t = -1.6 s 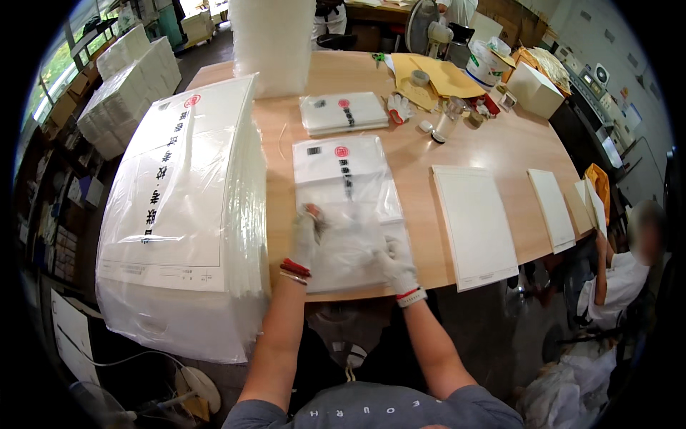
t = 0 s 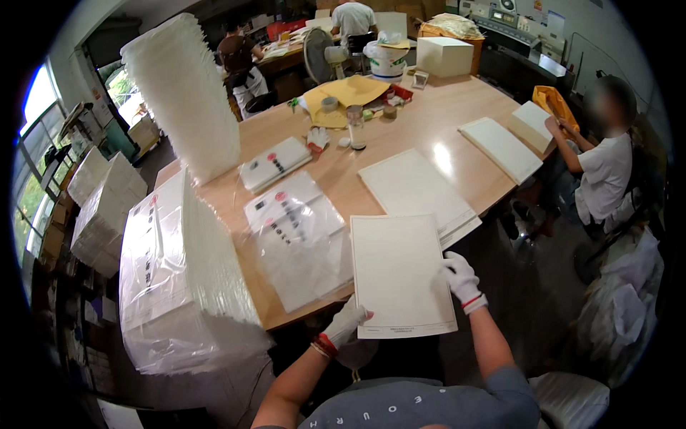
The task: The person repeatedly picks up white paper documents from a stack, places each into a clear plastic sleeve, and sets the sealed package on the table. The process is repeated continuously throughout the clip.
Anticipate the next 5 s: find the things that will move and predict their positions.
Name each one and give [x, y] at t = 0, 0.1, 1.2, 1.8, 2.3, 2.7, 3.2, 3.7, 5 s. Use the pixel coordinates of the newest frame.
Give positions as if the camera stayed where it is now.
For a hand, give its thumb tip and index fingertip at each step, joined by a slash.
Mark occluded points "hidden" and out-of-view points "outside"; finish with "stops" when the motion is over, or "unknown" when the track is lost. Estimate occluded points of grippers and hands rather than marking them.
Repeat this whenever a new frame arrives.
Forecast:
printed clear plastic sleeve: [298, 245] [298, 245] [315, 225] [318, 252] [341, 308] [337, 307] [251, 275] [156, 251] [153, 255]
white paper document: [401, 276] [399, 275] [358, 269] [345, 305] [342, 315] [334, 305] [251, 268] [156, 251] [153, 255]
left hand: [369, 313]/[371, 294] [371, 316]/[370, 296] [364, 265]/[363, 249] [296, 301]/[284, 290] [326, 385]/[323, 380] [322, 389]/[324, 386] [249, 392]/[256, 390] [173, 360]/[171, 354] [299, 237]/[301, 233]
right hand: [432, 277]/[429, 274] [434, 276]/[427, 277] [363, 274]/[367, 265] [369, 270]/[372, 244] [402, 350]/[397, 329] [426, 362]/[420, 349] [323, 323]/[311, 311] [246, 345]/[238, 339] [321, 262]/[320, 260]

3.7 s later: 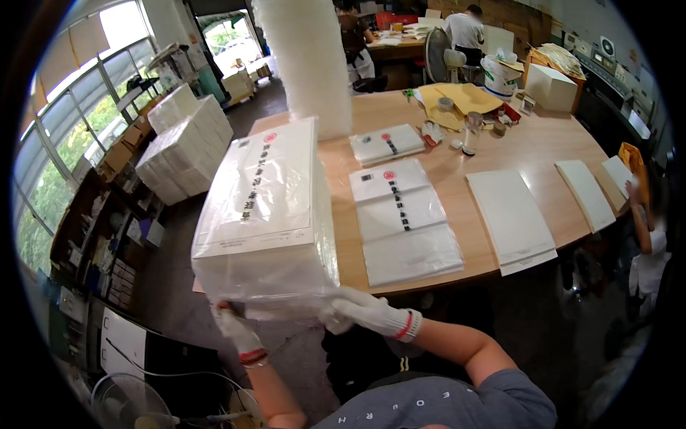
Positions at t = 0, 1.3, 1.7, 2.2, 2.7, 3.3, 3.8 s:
printed clear plastic sleeve: [404, 220] [401, 217] [390, 222] [397, 223] [400, 228] [400, 228] [399, 220]
white paper document: [510, 217] [510, 217] [510, 217] [508, 216] [499, 248] [467, 268] [465, 270]
left hand: [231, 302]/[231, 295] [402, 219]/[404, 216] [406, 226]/[405, 212] [410, 263]/[410, 251] [463, 277]/[473, 281] [458, 325]/[460, 301] [426, 219]/[429, 203]
right hand: [336, 304]/[325, 297] [421, 246]/[420, 244] [410, 276]/[407, 269] [501, 257]/[513, 236] [491, 278]/[493, 274] [465, 295]/[463, 291] [488, 300]/[487, 288]

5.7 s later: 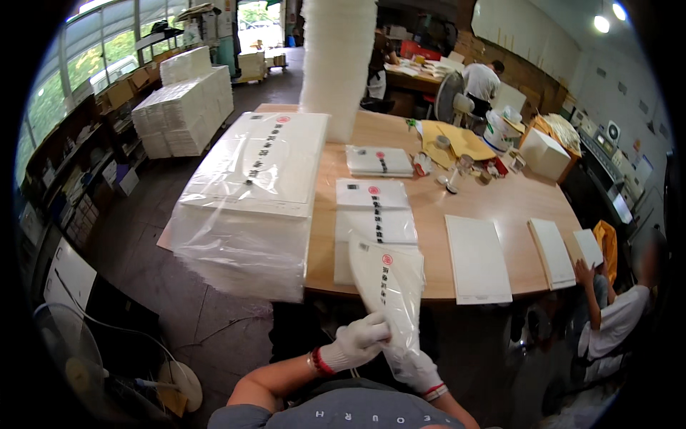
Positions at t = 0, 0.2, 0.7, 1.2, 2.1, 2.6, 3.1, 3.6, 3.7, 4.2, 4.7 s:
printed clear plastic sleeve: [388, 295] [364, 235] [262, 158] [251, 155] stops
white paper document: [388, 295] [363, 231] [260, 156] [250, 154] stops
white paper document: [478, 258] [478, 258] [478, 258] [478, 258] [478, 258] [478, 258] [478, 258] [478, 258] [478, 258] [465, 276] [440, 288]
left hand: [382, 342]/[384, 339] [333, 310]/[332, 314] [175, 220]/[177, 225] [176, 224]/[179, 226] [232, 292]/[232, 286] [379, 266]/[373, 265] [359, 222]/[362, 223] [382, 241]/[381, 217] [378, 252]/[379, 228] [425, 305]/[430, 310] [417, 341]/[422, 310]
right hand: [408, 351]/[402, 343] [387, 307]/[380, 292] [341, 194]/[328, 194] [296, 157]/[307, 159] [330, 339]/[322, 331] [382, 332]/[379, 325] [402, 277]/[407, 277] [370, 287]/[371, 273] [400, 303]/[399, 290] [442, 307]/[446, 303] [435, 316]/[430, 309]

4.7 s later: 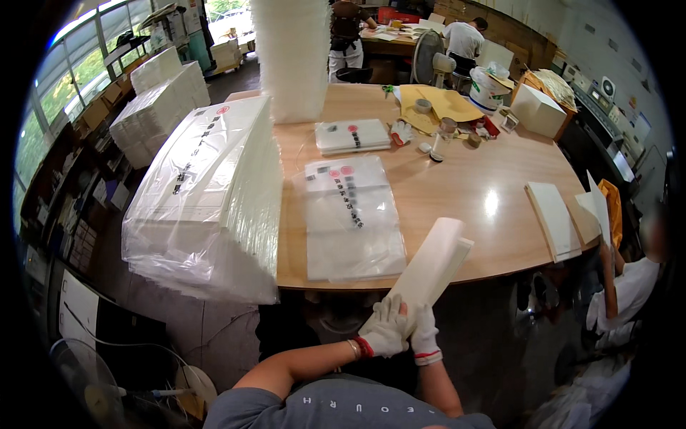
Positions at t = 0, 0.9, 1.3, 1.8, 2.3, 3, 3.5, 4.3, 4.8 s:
printed clear plastic sleeve: [353, 220] [355, 210] [348, 213] [361, 213] [367, 246] [361, 298] [299, 216] [191, 166] [191, 166]
white paper document: [427, 273] [408, 295] [410, 274] [372, 265] [364, 305] [361, 291] [301, 209] [191, 166] [191, 166]
printed clear plastic sleeve: hidden hidden hidden hidden [346, 207] [346, 207] [346, 207] [346, 207] [355, 219]
left hand: [404, 335]/[406, 302] [374, 207]/[378, 198] [367, 212]/[374, 207] [382, 259]/[387, 250] [319, 285]/[319, 277] [298, 368]/[300, 370] [247, 337]/[241, 345] [320, 312]/[321, 311] [357, 246]/[353, 248]
right hand: [422, 308]/[417, 298] [431, 321]/[430, 312] [429, 309]/[433, 300] [409, 256]/[430, 233] [405, 293]/[419, 267] [410, 385]/[408, 369] [345, 284]/[333, 272] [349, 326]/[343, 324] [371, 298]/[365, 295]

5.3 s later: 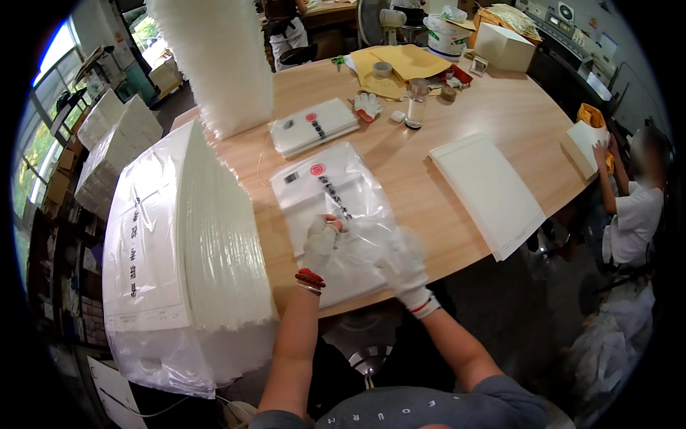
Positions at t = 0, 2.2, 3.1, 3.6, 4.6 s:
printed clear plastic sleeve: [338, 220] [335, 233] [360, 265] [366, 325] [143, 234]
white paper document: [487, 193] [415, 283] [371, 315] [364, 318] [141, 230]
left hand: [336, 219]/[336, 218] [382, 268]/[377, 251] [322, 328]/[316, 314] [328, 400]/[329, 399] [123, 338]/[121, 339]
right hand: [379, 262]/[384, 250] [444, 311]/[440, 302] [417, 318]/[423, 285] [438, 373]/[434, 357] [208, 348]/[202, 338]

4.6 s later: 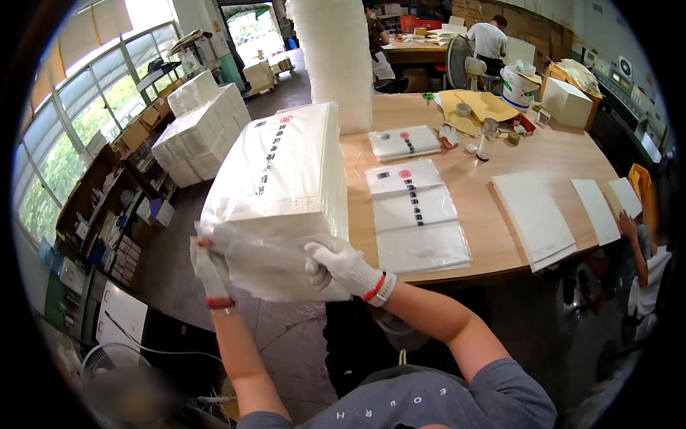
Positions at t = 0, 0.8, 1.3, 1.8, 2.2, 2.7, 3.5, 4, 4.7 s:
printed clear plastic sleeve: [417, 214] [417, 218] [416, 216] [413, 208] [422, 220] [422, 220] [422, 220] [427, 219] [431, 218]
white paper document: [533, 217] [533, 217] [533, 217] [533, 217] [535, 216] [535, 215] [488, 275] [530, 254] [436, 264]
left hand: [204, 243]/[203, 242] [427, 251]/[421, 251] [401, 209]/[404, 213] [433, 216]/[429, 201] [409, 246]/[408, 220] [491, 287]/[492, 284] [470, 292]/[471, 265] [455, 214]/[460, 210] [447, 263]/[451, 251]
right hand: [312, 247]/[302, 246] [453, 297]/[446, 295] [455, 257]/[460, 254] [427, 254]/[422, 250] [529, 266]/[538, 243] [530, 249]/[531, 248] [484, 291]/[479, 285] [520, 301]/[517, 295] [471, 251]/[483, 241]

